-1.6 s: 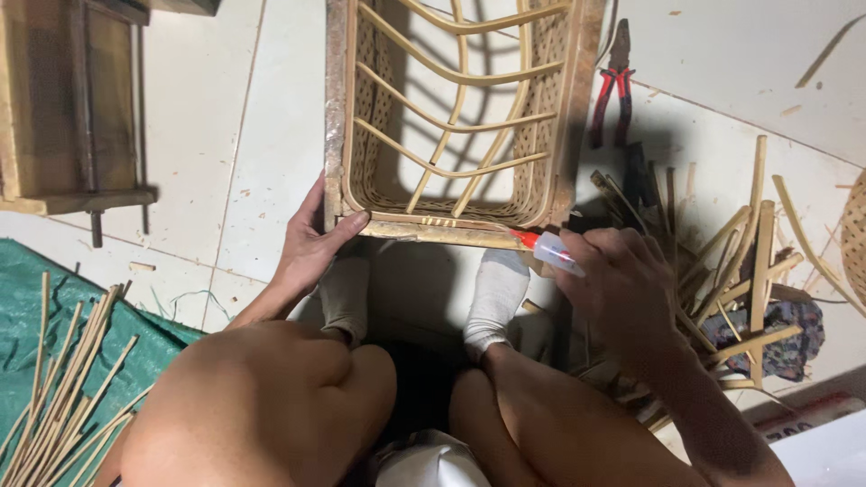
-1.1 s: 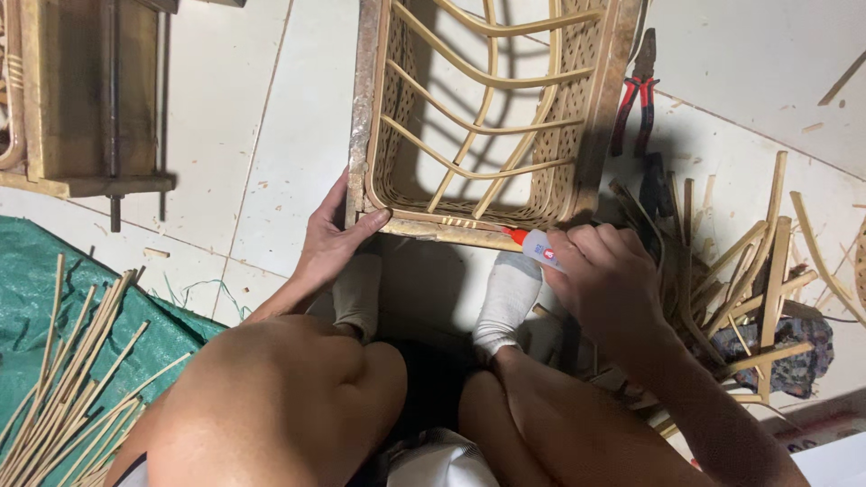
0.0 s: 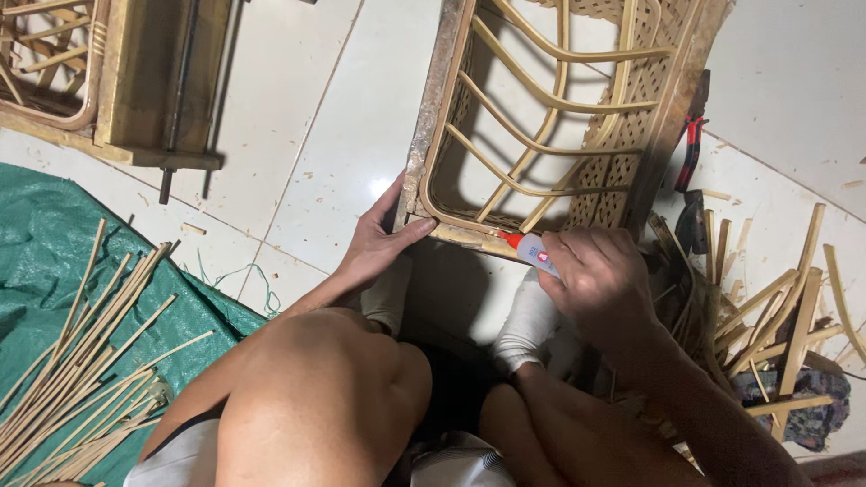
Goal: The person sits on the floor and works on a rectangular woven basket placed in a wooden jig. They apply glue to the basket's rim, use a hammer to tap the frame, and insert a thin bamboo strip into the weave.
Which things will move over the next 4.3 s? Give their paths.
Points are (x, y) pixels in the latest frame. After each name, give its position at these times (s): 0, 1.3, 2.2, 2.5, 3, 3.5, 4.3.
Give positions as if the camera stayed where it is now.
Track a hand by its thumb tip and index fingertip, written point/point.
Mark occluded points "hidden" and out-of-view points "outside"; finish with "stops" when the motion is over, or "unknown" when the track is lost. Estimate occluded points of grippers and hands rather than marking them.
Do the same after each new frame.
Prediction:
small glue bottle with red nozzle: (534, 252) (500, 225) (459, 140) (482, 91) (478, 89) (509, 29) outside
rectangular woven basket in wooden jig: (558, 115) (566, 105) (580, 100) (584, 99) (579, 93) (579, 94) (566, 95)
left hand: (428, 223)/(408, 170) (429, 228)/(409, 176) (420, 221)/(416, 181) stops
right hand: (542, 271)/(548, 238) (497, 245)/(492, 212) (480, 127)/(465, 114) (498, 70)/(488, 62) (503, 75)/(486, 60) (530, 5)/outside outside

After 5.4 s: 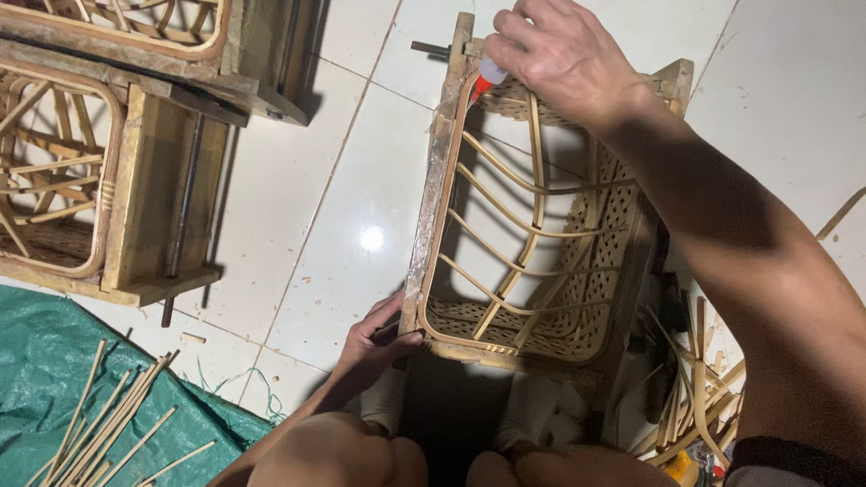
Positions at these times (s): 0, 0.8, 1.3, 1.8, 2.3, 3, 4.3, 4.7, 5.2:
small glue bottle with red nozzle: (491, 72) (565, 65) (554, 73) (587, 88) (625, 96) (656, 101) (657, 200) (658, 187) (642, 250)
rectangular woven basket in wooden jig: (539, 214) (534, 214) (532, 212) (527, 216) (525, 213) (521, 212) (506, 206) (507, 210) (513, 201)
left hand: (416, 341)/(410, 291) (416, 341)/(408, 288) (414, 339)/(406, 288) (412, 340)/(405, 290) (411, 333)/(407, 287) (405, 331)/(401, 284) (397, 328)/(395, 283) (397, 332)/(396, 287) (403, 325)/(400, 280)
right hand: (522, 51)/(499, 37) (583, 64)/(587, 44) (578, 83)/(573, 55) (605, 98)/(609, 77) (634, 99)/(644, 86) (669, 97)/(679, 89) (668, 201)/(649, 221) (669, 184)/(648, 199) (654, 249)/(635, 260)

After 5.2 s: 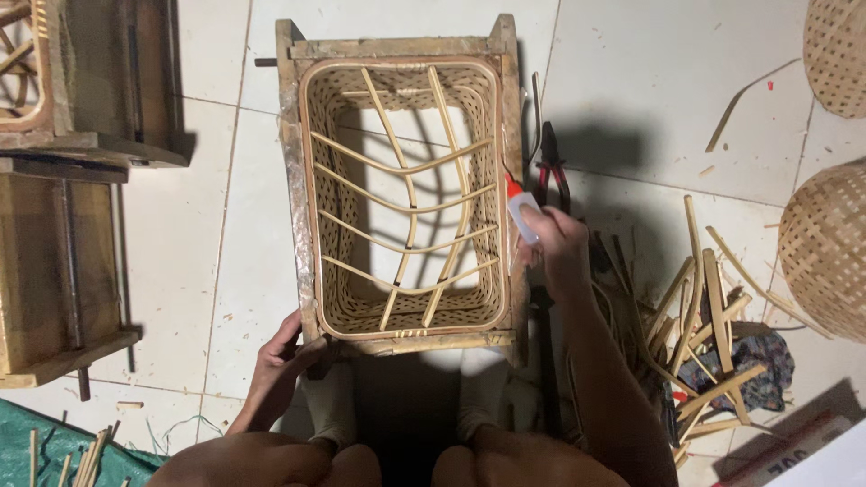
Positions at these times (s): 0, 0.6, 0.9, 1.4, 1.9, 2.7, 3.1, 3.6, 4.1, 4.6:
small glue bottle with red nozzle: (522, 214) (526, 240) (525, 261) (526, 290) (523, 317) (523, 361) (524, 381) (512, 369) (499, 371) (466, 379)
rectangular woven basket in wooden jig: (403, 198) (406, 194) (405, 192) (403, 196) (403, 201) (404, 209) (408, 213) (406, 218) (410, 219) (417, 213)
right hand: (529, 211)/(521, 226) (534, 236)/(522, 251) (533, 256)/(519, 271) (534, 286)/(526, 304) (531, 308)/(519, 321) (529, 351)/(521, 365) (520, 387)/(535, 357) (522, 373)/(524, 344) (513, 374)/(510, 343) (483, 382)/(478, 355)

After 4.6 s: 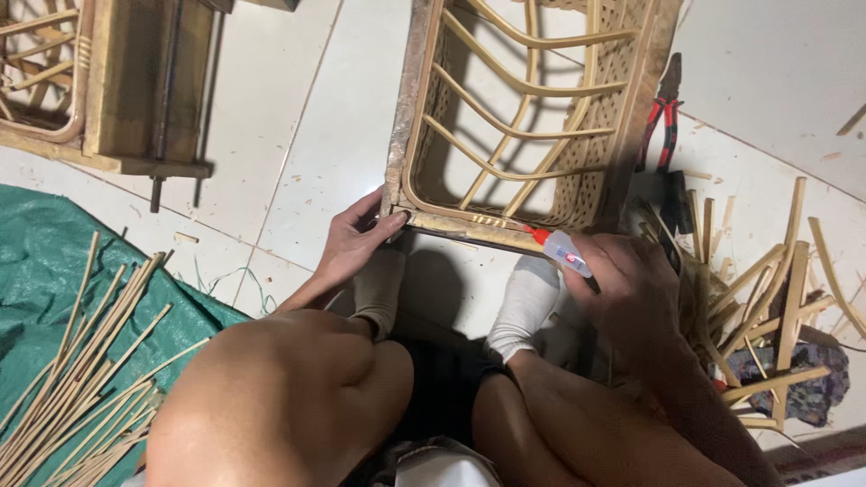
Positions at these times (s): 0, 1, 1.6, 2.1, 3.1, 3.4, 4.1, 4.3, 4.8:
small glue bottle with red nozzle: (564, 252) (486, 234) (488, 201) (816, 42) (732, 117) (763, 105) stops
rectangular woven basket in wooden jig: (528, 106) (533, 90) (533, 76) (517, 91) (516, 102) (514, 110) (544, 83) outside (542, 21)
left hand: (399, 219)/(390, 187) (398, 218)/(390, 184) (393, 212)/(390, 185) (370, 69)/(386, 77) (388, 14)/(407, 38) outside/(429, 3) outside outside (385, 129)/(383, 117)
right hand: (569, 271)/(575, 241) (501, 248)/(500, 218) (510, 240)/(498, 209) (782, 55)/(809, 46) (713, 113)/(731, 122) (688, 124)/(689, 122) outside outside (598, 231)/(621, 230)

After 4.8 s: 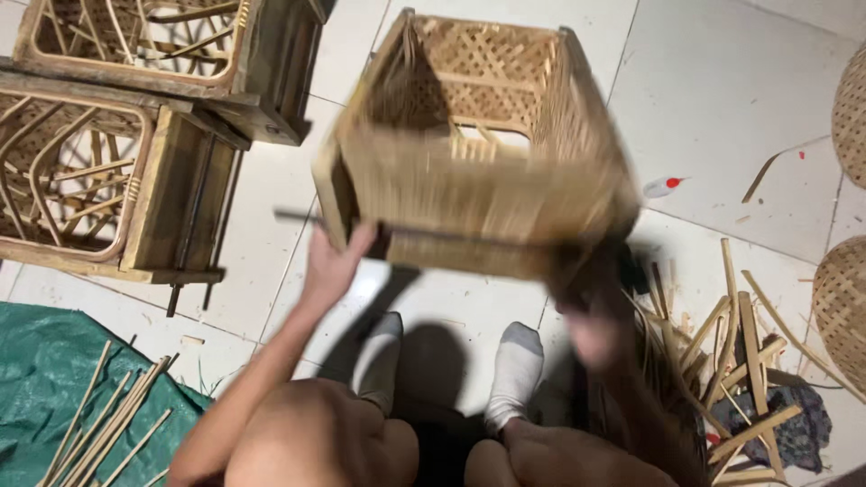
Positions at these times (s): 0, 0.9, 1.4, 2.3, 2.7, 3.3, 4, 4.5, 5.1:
rectangular woven basket in wooden jig: (476, 149) (472, 180) (472, 180) (472, 180) (458, 176) (468, 186) (454, 187) stops
knife with dark blade and long wooden handle: hidden hidden hidden hidden (614, 301) (680, 306) (618, 326) (612, 317) (589, 335)
left hand: (369, 229)/(367, 221) (398, 317)/(382, 296) (362, 443)/(352, 438) (299, 290)/(298, 282) (476, 301)/(483, 252) (487, 316)/(482, 282) (486, 305)/(502, 262) stops
right hand: (552, 296)/(571, 294) (513, 326)/(528, 320) (518, 338)/(525, 324) (565, 318)/(568, 304) (609, 316)/(621, 306) (648, 330)/(648, 314) (584, 324)/(553, 293) (557, 299)/(558, 291) (560, 338)/(545, 300)

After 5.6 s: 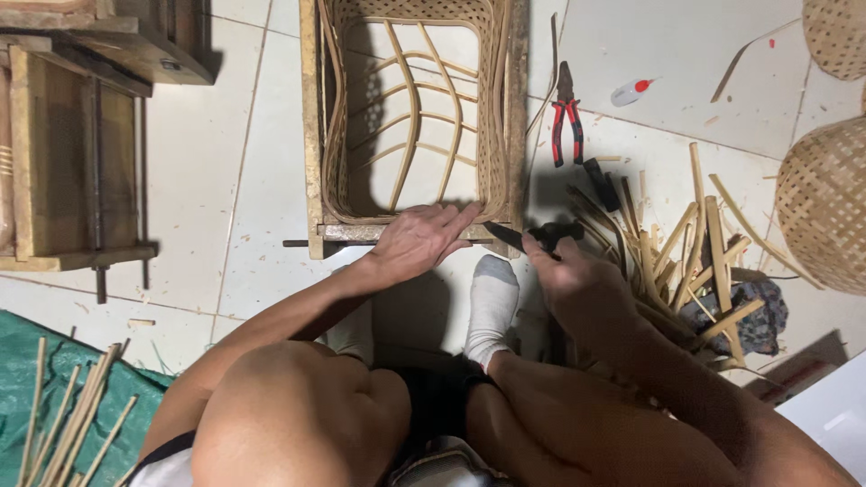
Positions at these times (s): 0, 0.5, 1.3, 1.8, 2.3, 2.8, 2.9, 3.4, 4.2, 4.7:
rectangular woven basket in wooden jig: (413, 115) (414, 117) (440, 100) (433, 97) (433, 98) (435, 95) (435, 97) (435, 99) (424, 95) (427, 99)
knife with dark blade and long wooden handle: (575, 273) (578, 264) (427, 253) (421, 247) (420, 272) (476, 230) (457, 179) (384, 46) (262, 34) outside
left hand: (467, 247)/(473, 202) (471, 253)/(479, 203) (340, 198)/(311, 161) (344, 197)/(316, 160) (344, 196)/(315, 160) (346, 194)/(315, 156) (349, 197)/(315, 157) (355, 179)/(308, 156) (340, 180)/(308, 153) (367, 81)/(282, 46)
right hand: (552, 269)/(531, 238) (573, 278)/(546, 235) (387, 263)/(382, 237) (374, 249)/(383, 230) (384, 277)/(380, 242) (448, 244)/(431, 211) (405, 197)/(376, 172) (365, 109)/(374, 87) (284, 55)/(300, 51) outside

